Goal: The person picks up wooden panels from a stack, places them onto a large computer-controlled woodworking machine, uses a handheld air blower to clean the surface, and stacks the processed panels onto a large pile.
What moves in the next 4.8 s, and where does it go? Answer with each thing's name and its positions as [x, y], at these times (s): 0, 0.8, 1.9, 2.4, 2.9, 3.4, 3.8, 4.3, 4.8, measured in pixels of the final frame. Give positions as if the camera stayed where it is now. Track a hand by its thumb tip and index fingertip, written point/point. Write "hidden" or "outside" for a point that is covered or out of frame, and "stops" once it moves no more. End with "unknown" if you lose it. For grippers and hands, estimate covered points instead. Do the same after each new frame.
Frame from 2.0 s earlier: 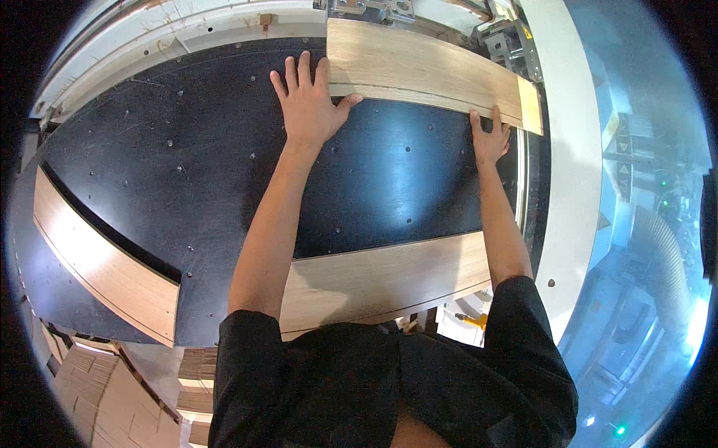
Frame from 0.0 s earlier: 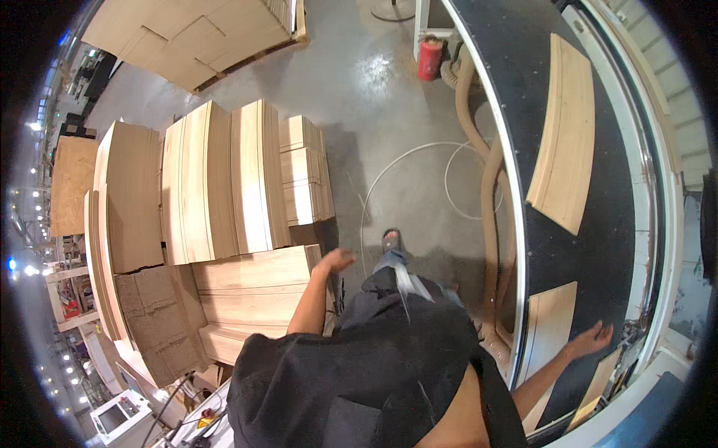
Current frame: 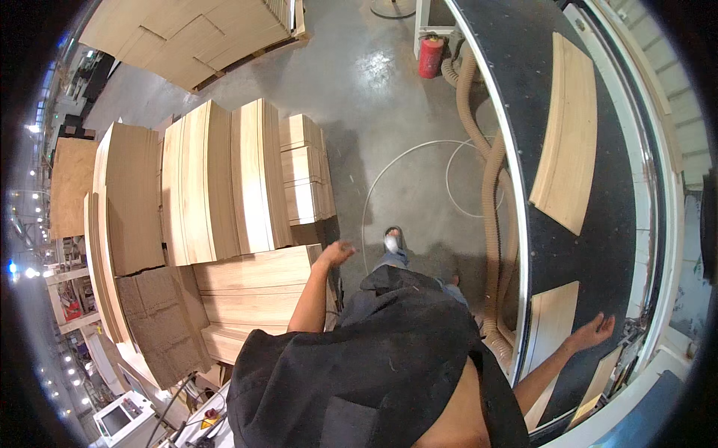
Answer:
left hand: [355, 250]/[349, 245] [333, 228]/[330, 229] [282, 65]/[282, 71] outside outside outside outside outside outside
right hand: [602, 316]/[611, 317] [483, 49]/[484, 42] [431, 80]/[432, 89] outside outside outside outside outside outside

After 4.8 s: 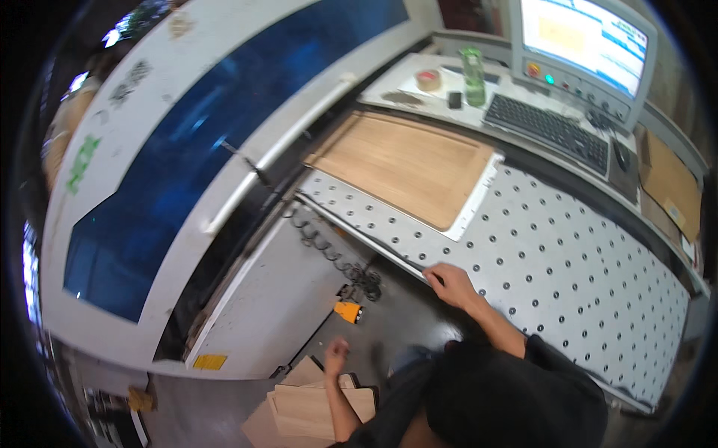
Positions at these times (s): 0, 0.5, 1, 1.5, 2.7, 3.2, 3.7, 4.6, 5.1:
black air blow gun: [260, 176] [253, 168] [306, 189] [364, 229] [388, 196] [410, 250] [298, 201] [385, 250] [299, 198]
framed wooden door panel: [402, 166] [402, 166] [402, 166] [402, 166] [401, 163] [409, 180] [405, 183] [412, 184] [413, 184]
left hand: [345, 342]/[345, 342] [264, 178]/[241, 167] [320, 199]/[315, 193] [370, 243]/[367, 251] [399, 210]/[392, 224] [411, 263]/[411, 269] [310, 210]/[310, 225] [389, 262]/[389, 269] [310, 206]/[311, 220]
right hand: [430, 276]/[428, 273] [452, 248]/[452, 246] [467, 246]/[469, 246] [465, 247]/[465, 244] [456, 216]/[468, 197] [502, 247]/[509, 227] [506, 247]/[516, 230] stops

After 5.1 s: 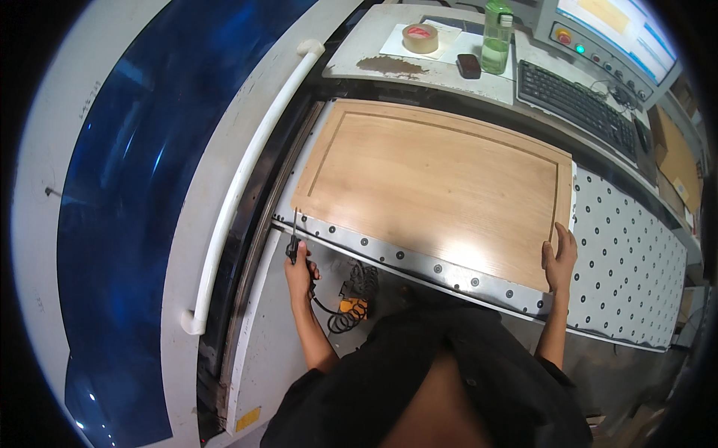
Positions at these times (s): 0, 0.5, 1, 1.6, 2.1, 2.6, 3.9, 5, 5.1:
black air blow gun: [293, 248] [378, 230] [398, 255] hidden hidden hidden hidden [217, 230] [217, 230]
framed wooden door panel: [440, 188] [452, 181] [484, 185] [501, 187] [462, 189] [451, 193] [668, 307] [645, 285] [645, 285]
white backing board: [573, 193] [573, 193] [573, 193] [573, 193] [573, 193] [573, 193] [573, 193] [424, 165] [411, 164]
left hand: [303, 241]/[308, 255] [385, 234]/[390, 243] [398, 263]/[396, 266] [214, 214]/[187, 220] [318, 167]/[300, 151] [310, 169]/[297, 161] [578, 312]/[589, 290] unknown
right hand: [547, 244]/[557, 225] [545, 246]/[557, 228] [539, 244]/[553, 226] [536, 246]/[551, 227] [524, 255]/[543, 233] [523, 258]/[536, 244] [622, 316]/[630, 310] [545, 273]/[555, 253] [543, 272]/[552, 254]

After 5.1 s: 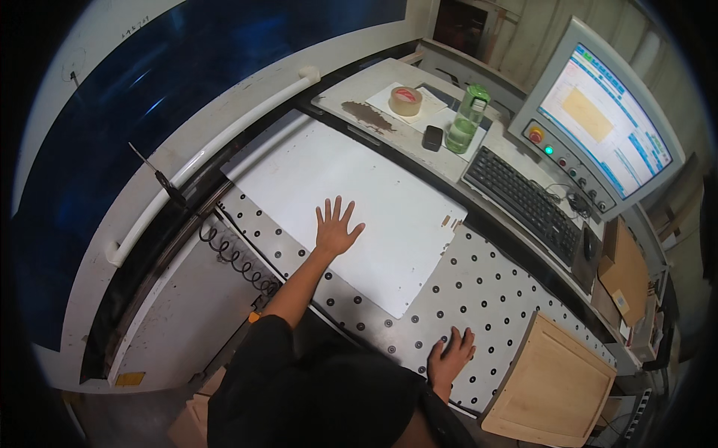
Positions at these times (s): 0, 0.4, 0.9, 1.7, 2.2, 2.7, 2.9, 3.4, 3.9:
white backing board: [346, 205] [327, 186] [317, 188] stops
framed wooden door panel: hidden hidden [246, 424] [246, 424] [246, 424] [246, 424] [246, 424] [246, 424] [266, 428]
left hand: [363, 226]/[350, 203] [335, 199]/[325, 179] [308, 199]/[301, 182] [318, 423]/[318, 422] outside outside outside outside [326, 447]/outside
right hand: [439, 343]/[454, 330] [444, 346]/[458, 333] [375, 307]/[376, 296] [351, 301]/[348, 299] [359, 342]/[353, 333] [304, 419]/[300, 414] [272, 407]/[269, 403] [296, 408]/[296, 403] [290, 412]/[293, 400]

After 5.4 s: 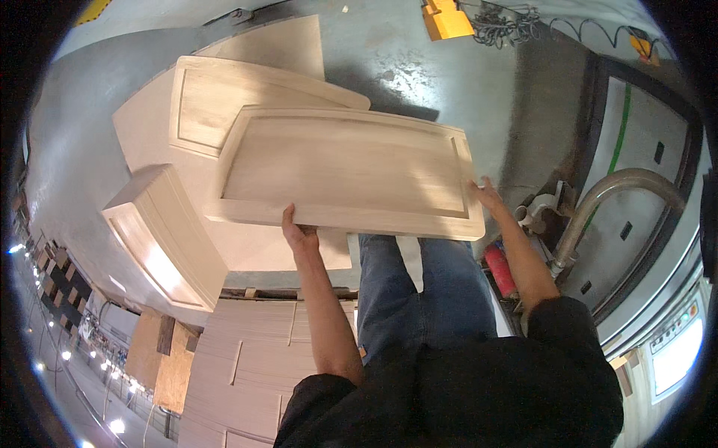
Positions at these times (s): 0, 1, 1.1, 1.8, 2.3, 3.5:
framed wooden door panel: [348, 168] [534, 237] [548, 243] [633, 306] [675, 265] hidden
left hand: [291, 205]/[297, 199] [311, 255]/[330, 222] [322, 253]/[342, 216] [646, 268]/[644, 236] [685, 188]/[665, 180] unknown
right hand: [466, 182]/[480, 180] [570, 358]/[562, 348] [568, 361]/[561, 351] [539, 382]/[530, 370] [593, 349]/[584, 340] [669, 250]/[668, 255]

